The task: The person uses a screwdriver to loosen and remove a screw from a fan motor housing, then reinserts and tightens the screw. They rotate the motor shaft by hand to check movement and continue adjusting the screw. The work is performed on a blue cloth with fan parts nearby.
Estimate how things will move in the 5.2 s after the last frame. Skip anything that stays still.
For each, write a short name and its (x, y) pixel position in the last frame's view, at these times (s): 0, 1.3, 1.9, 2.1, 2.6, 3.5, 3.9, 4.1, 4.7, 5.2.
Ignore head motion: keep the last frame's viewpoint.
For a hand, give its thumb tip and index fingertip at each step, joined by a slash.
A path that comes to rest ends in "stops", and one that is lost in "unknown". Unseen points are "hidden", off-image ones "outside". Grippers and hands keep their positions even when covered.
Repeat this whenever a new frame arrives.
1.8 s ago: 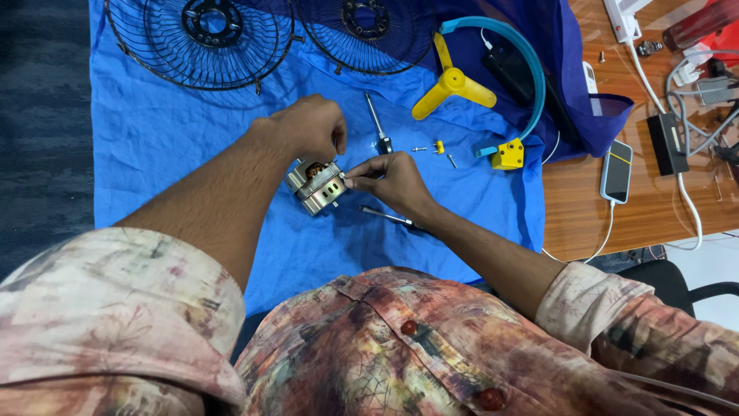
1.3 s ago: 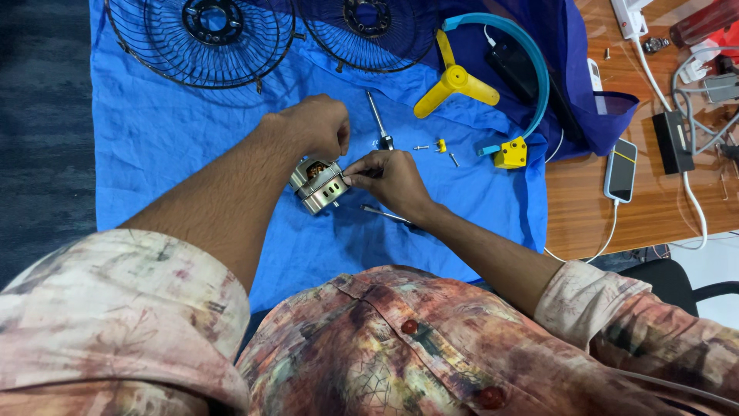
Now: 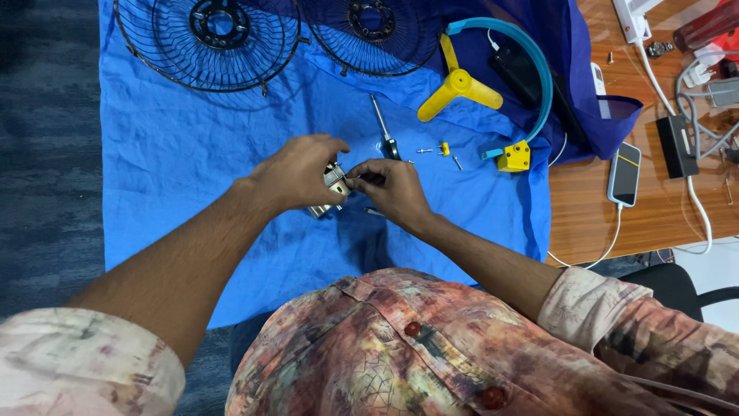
metal fan motor: (327, 191) (335, 176) (335, 171) (336, 171) (337, 173) (322, 180) (325, 181) (326, 181) (324, 185) (315, 184)
black-handled screwdriver: (388, 139) (389, 144) (411, 211) (407, 213) (407, 205) (404, 191) (406, 183) (414, 173) (376, 163) (355, 132)
small metal screw: (345, 177) hidden hidden hidden hidden (348, 157) (347, 142) (369, 176) (349, 169) (332, 163)
left hand: (341, 198)/(345, 150) (348, 185)/(339, 137) (347, 182)/(331, 140) (347, 183)/(333, 145) (348, 182)/(331, 148) (334, 166)/(307, 142) (342, 175)/(329, 145) (339, 171)/(324, 143) (339, 182)/(316, 157) (324, 171)/(296, 151)
right hand: (352, 182)/(350, 176) (391, 178)/(409, 169) (419, 225)/(416, 226) (417, 227)/(414, 227) (417, 218)/(413, 219) (416, 202)/(411, 203) (420, 195)/(414, 199) (425, 190)/(423, 195) (374, 182)/(379, 173) (342, 167)/(348, 166)

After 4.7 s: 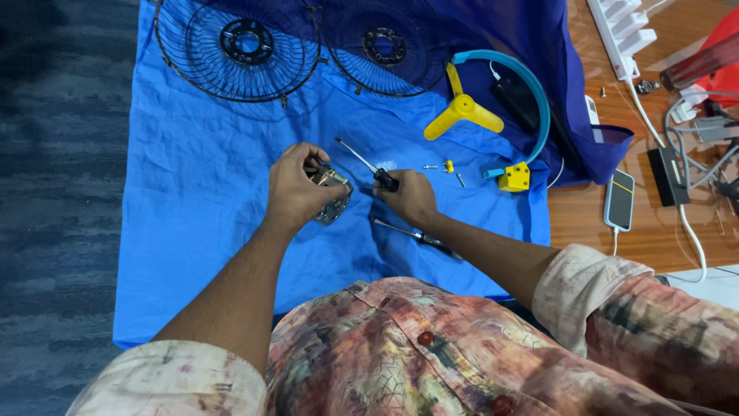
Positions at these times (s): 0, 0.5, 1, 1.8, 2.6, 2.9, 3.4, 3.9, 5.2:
black-handled screwdriver: (379, 174) (364, 143) (342, 141) (350, 147) (377, 179) (380, 184) (380, 186) stops
small metal screw: (354, 178) (338, 171) (323, 173) hidden (318, 164) (320, 165) (322, 166) stops
left hand: (344, 190)/(323, 164) (330, 179)/(303, 158) (333, 185)/(308, 164) (334, 185)/(305, 165) (327, 176)/(297, 158) (327, 175)/(298, 157) (328, 175)/(298, 159) (331, 176)/(301, 161) (335, 175)/(301, 155)
right hand: (376, 193)/(380, 184) (347, 175)/(352, 175) (333, 175)/(337, 173) (327, 172)/(340, 174) (392, 189)/(389, 183) (394, 194)/(390, 187) (393, 205)/(399, 187) (392, 204)/(400, 196) (410, 189)/(408, 199)

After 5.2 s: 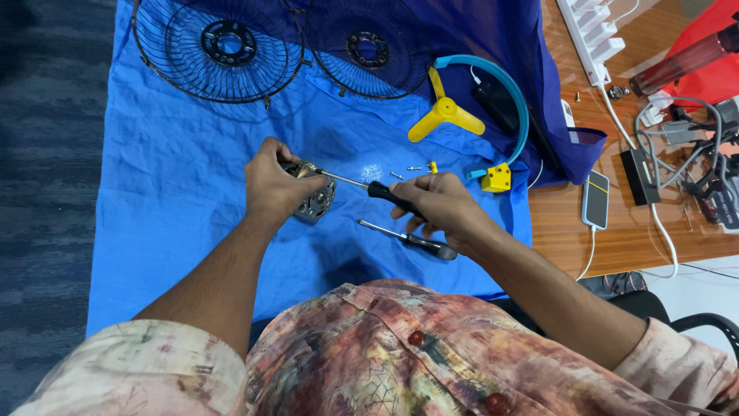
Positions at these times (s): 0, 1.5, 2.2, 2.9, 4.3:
right hand: (399, 192)/(397, 201) (396, 187)/(399, 199) (397, 181)/(409, 174) (396, 204)/(405, 183) (407, 198)/(410, 183)

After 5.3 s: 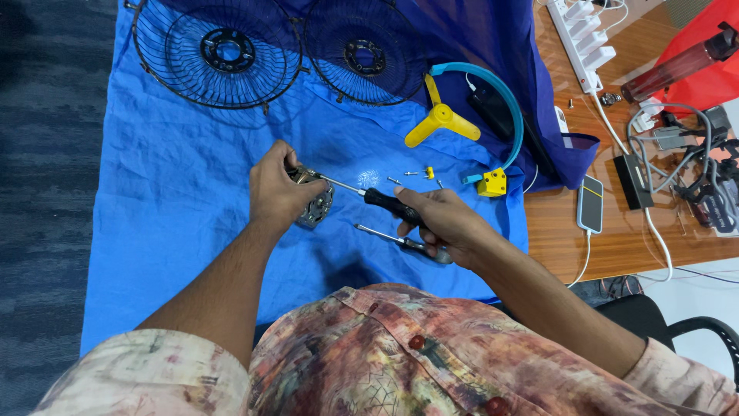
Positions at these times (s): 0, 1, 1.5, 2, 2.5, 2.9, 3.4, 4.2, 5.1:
black-handled screwdriver: (372, 195) (374, 196) (375, 191) (371, 187) (370, 176) stops
right hand: (395, 193)/(400, 227) (393, 209)/(399, 205) (399, 188)/(399, 191) (401, 189)/(420, 167) (407, 174)/(421, 167) (407, 172)/(417, 175) (412, 163)/(417, 164) (405, 161)/(408, 163) (405, 162)/(416, 151)

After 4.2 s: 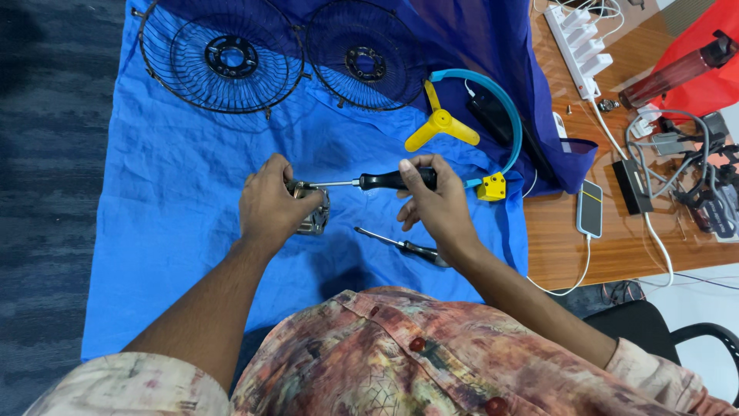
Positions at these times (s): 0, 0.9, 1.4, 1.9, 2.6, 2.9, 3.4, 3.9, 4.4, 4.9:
black-handled screwdriver: (369, 181) (374, 180) (376, 189) (371, 198) (370, 196) (368, 208) (372, 189) (370, 192) (370, 196) (369, 190)
right hand: (404, 169)/(408, 171) (404, 170)/(416, 160) (403, 178)/(409, 172) (408, 190)/(404, 199) (401, 196)/(407, 197) (390, 215)/(394, 196) (408, 191)/(413, 182) (407, 198)/(411, 189) (405, 198)/(407, 195) (401, 185)/(411, 178)

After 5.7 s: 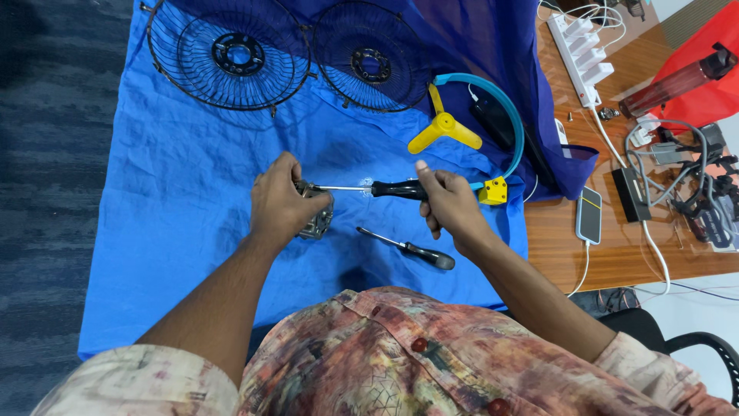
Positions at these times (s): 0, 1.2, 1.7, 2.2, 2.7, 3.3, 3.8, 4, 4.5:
right hand: (417, 168)/(418, 192) (404, 192)/(413, 183) (409, 170)/(415, 164) (422, 156)/(422, 187) (403, 168)/(416, 154) (412, 160)/(417, 183) (396, 179)/(412, 158) (409, 166)/(417, 191) (408, 185)/(420, 168)

